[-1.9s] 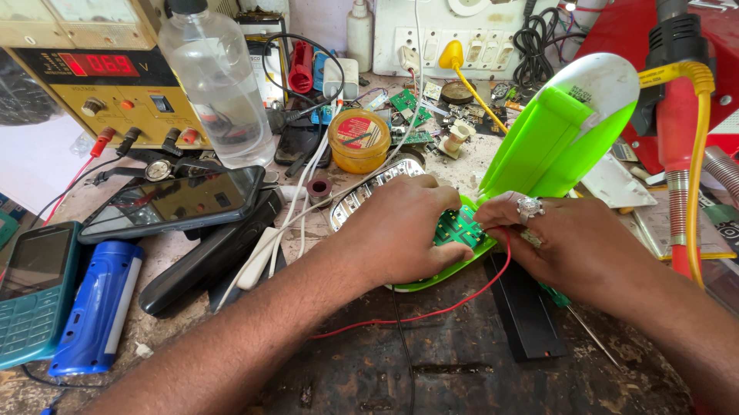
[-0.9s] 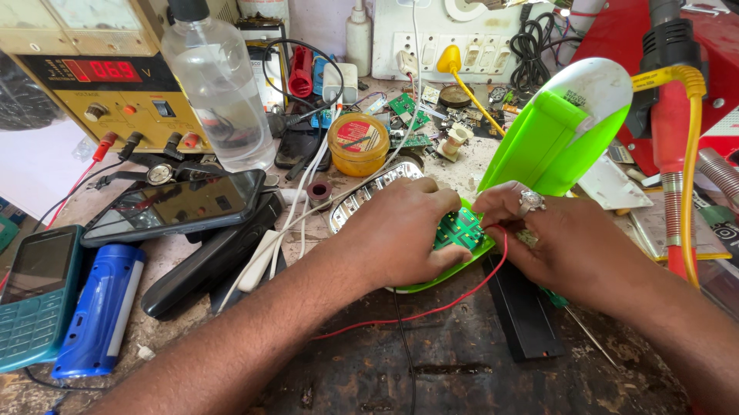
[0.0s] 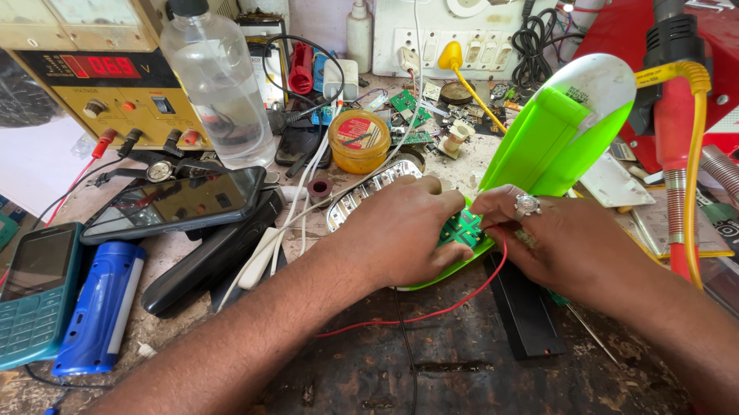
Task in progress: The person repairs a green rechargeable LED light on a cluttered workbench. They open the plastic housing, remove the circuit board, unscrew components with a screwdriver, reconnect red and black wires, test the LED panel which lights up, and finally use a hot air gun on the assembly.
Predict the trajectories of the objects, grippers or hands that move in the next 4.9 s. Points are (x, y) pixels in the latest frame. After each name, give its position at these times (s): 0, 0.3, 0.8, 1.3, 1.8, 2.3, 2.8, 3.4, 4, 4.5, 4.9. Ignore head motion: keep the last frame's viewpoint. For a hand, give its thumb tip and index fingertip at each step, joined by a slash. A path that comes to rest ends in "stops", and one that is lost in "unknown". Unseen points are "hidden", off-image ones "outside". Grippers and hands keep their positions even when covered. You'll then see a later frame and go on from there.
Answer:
green folding LED lamp: (523, 179) (523, 179) (520, 181) (514, 187) (514, 187) (514, 187) (509, 175) (508, 179) (507, 180) (511, 178) (514, 179)
red test wire: (441, 311) (444, 311) (446, 311) (452, 281) (438, 271) (431, 299) (438, 299) (439, 311) (443, 316) stops
black test wire: (409, 352) (410, 350) (409, 349) (410, 345) (400, 345) (380, 345) (361, 346) (366, 349) (371, 355) (380, 358) (383, 360)
left hand: (464, 258)/(450, 211) (467, 257)/(458, 203) (449, 247)/(447, 220) (419, 214)/(438, 204) (404, 268)/(408, 228) (417, 190)/(440, 167) (421, 212)/(425, 203) (428, 216)/(432, 210) (441, 223)/(442, 218) (444, 225)/(446, 217) (445, 231)/(451, 214)
right hand: (488, 241)/(478, 208) (490, 238)/(479, 203) (497, 241)/(481, 215) (547, 194)/(547, 188) (540, 192)/(527, 166) (531, 202)/(508, 169) (520, 216)/(518, 219) (516, 235)/(488, 212) (503, 237)/(493, 221) stops

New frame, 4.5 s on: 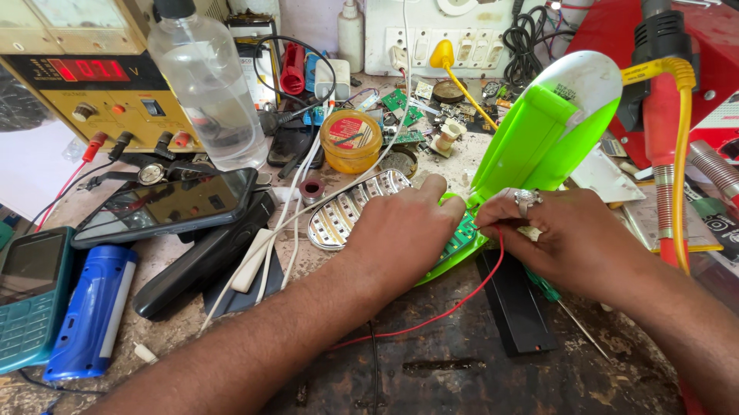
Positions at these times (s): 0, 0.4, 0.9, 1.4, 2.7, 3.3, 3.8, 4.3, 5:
green folding LED lamp: (503, 175) (507, 176) (504, 176) (501, 176) (503, 187) (480, 197) (437, 226) (438, 233) (438, 233)
red test wire: (441, 315) (440, 318) (439, 318) (421, 324) (358, 304) (362, 301) (299, 301) (302, 296) (434, 170)
black test wire: (376, 357) (379, 359) (381, 356) (383, 341) (355, 364) (356, 337) (345, 320) (348, 329) (422, 193)
left hand: (438, 224)/(440, 216) (439, 230)/(445, 213) (424, 227)/(442, 207) (415, 203)/(445, 194) (421, 241)/(393, 214) (412, 252)/(402, 226) (372, 156)/(369, 174) (419, 205)/(404, 177) (438, 223)/(430, 188)
right hand: (493, 235)/(484, 219) (492, 236)/(485, 219) (486, 237)/(481, 213) (482, 234)/(480, 210) (526, 164)/(601, 80) (493, 220)/(512, 153) (450, 288)/(434, 251) (510, 191)/(528, 139) (503, 166)/(481, 164)

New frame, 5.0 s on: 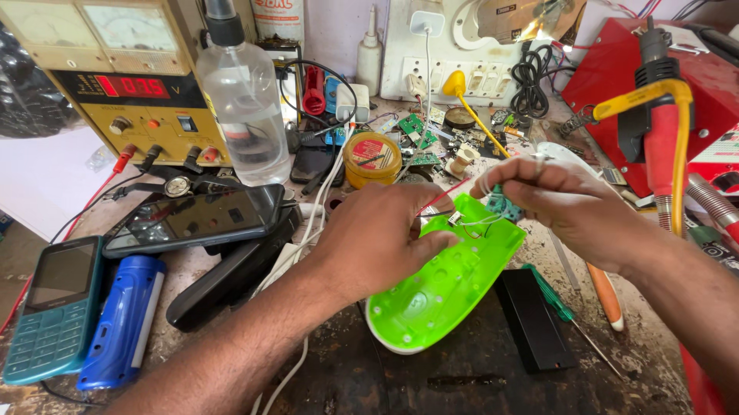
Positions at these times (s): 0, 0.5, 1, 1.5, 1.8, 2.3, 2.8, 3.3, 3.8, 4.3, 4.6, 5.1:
green folding LED lamp: (442, 280) (438, 289) (429, 292) (430, 294) (428, 294) (433, 296) (430, 296) (433, 292) stops
red test wire: (448, 191) (438, 163) (402, 169) (395, 174) (396, 175) (398, 177) (400, 177) (399, 178) (403, 180) (403, 174) (405, 177) (422, 175)
black test wire: (436, 213) (424, 186) (414, 198) (414, 201) (415, 202) (426, 196) (425, 196) (426, 196) (429, 194) (413, 195) (415, 200) (426, 207)
small green circuit board: (502, 205) (488, 206) (481, 205) (482, 204) (482, 204) (478, 213) hidden hidden hidden hidden hidden (486, 203)
left hand: (452, 243)/(443, 208) (462, 188)/(449, 173) (446, 201)/(440, 200) (440, 202)/(439, 203) (442, 204)/(438, 203) (447, 204)/(448, 202) (449, 204)/(448, 195) (446, 206)/(443, 195) (453, 202)/(452, 196) (444, 187)/(451, 185) (452, 192)/(460, 186) (446, 203)/(442, 197)
right hand: (510, 190)/(489, 187) (492, 200)/(469, 193) (491, 196)/(465, 188) (500, 190)/(464, 187) (502, 194)/(465, 185) (480, 208)/(474, 160) (470, 222)/(468, 201) (478, 199)/(477, 179) (481, 204)/(470, 192) (479, 203)/(474, 194) (480, 201)/(475, 195) (484, 199)/(479, 184)

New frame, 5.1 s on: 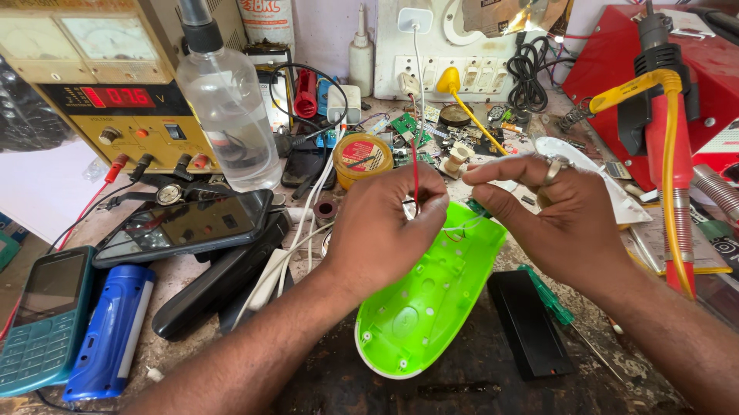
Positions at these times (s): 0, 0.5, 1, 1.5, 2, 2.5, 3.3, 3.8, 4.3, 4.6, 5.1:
red test wire: (416, 175) (452, 211) (458, 211) (468, 219) (473, 220) (472, 219) (467, 217) (472, 192) stops
black test wire: (420, 207) (426, 215) (433, 222) (442, 231) (446, 232) (446, 231) (443, 230) (426, 217) (423, 213) stops
left hand: (441, 203)/(436, 197) (452, 227)/(451, 208) (454, 229)/(442, 215) (461, 242)/(449, 228) (458, 242)/(453, 226) (459, 244)/(452, 226) (459, 243)/(452, 225) (453, 219)/(453, 206) (449, 216)/(447, 205) (445, 223)/(445, 211) (449, 215)/(445, 204)
right hand: (480, 197)/(476, 182) (474, 225)/(473, 173) (497, 188)/(496, 176) (493, 191)/(496, 176) (500, 199)/(495, 178) (499, 200)/(490, 182) (493, 203)/(484, 183) (507, 195)/(502, 184) (508, 194)/(507, 183) (511, 194)/(509, 182) (505, 192)/(507, 182)

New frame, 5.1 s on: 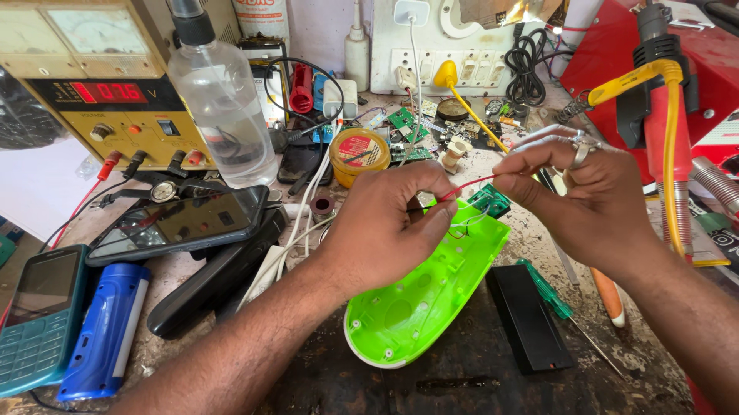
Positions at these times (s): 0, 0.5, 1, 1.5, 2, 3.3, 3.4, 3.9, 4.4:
red test wire: (468, 184) (465, 177) (467, 187) (465, 201) (466, 208) (432, 201) stops
black test wire: (418, 209) (418, 199) (421, 205) (424, 223) (428, 228) (411, 219) (411, 219) hidden hidden
left hand: (447, 210)/(443, 199) (450, 196)/(451, 190) (455, 206)/(457, 196) (472, 221)/(465, 215) (475, 232)/(473, 226) (426, 220)/(421, 197) (428, 223)/(422, 209) (429, 220)/(423, 195) (432, 222)/(425, 204)
right hand: (503, 186)/(505, 176) (504, 187)/(508, 176) (504, 194)/(508, 185) (488, 202)/(498, 186) (487, 202)/(493, 191) (472, 212)/(469, 208) (469, 216)/(466, 210) (463, 219)/(466, 211) (462, 218)/(466, 211)

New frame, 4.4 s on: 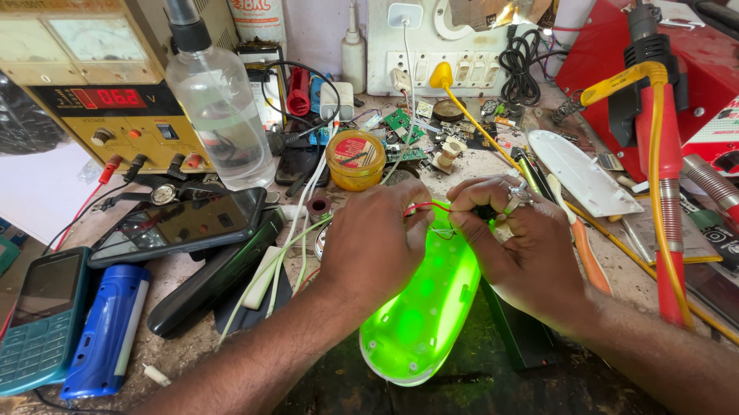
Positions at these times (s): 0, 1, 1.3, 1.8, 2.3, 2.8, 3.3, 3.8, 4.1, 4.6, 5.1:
green folding LED lamp: (423, 293) (421, 284) (418, 285) (415, 285) (414, 283) (413, 282) (414, 283) (414, 279) stops
left hand: (428, 222)/(422, 204) (411, 225)/(419, 204) (414, 221)/(417, 200) (421, 217)/(413, 206) (422, 217)/(415, 197) (422, 219)/(416, 203) (419, 219)/(417, 204) (420, 216)/(420, 197) (420, 214)/(421, 201) (417, 217)/(410, 195) (416, 212)/(418, 201)

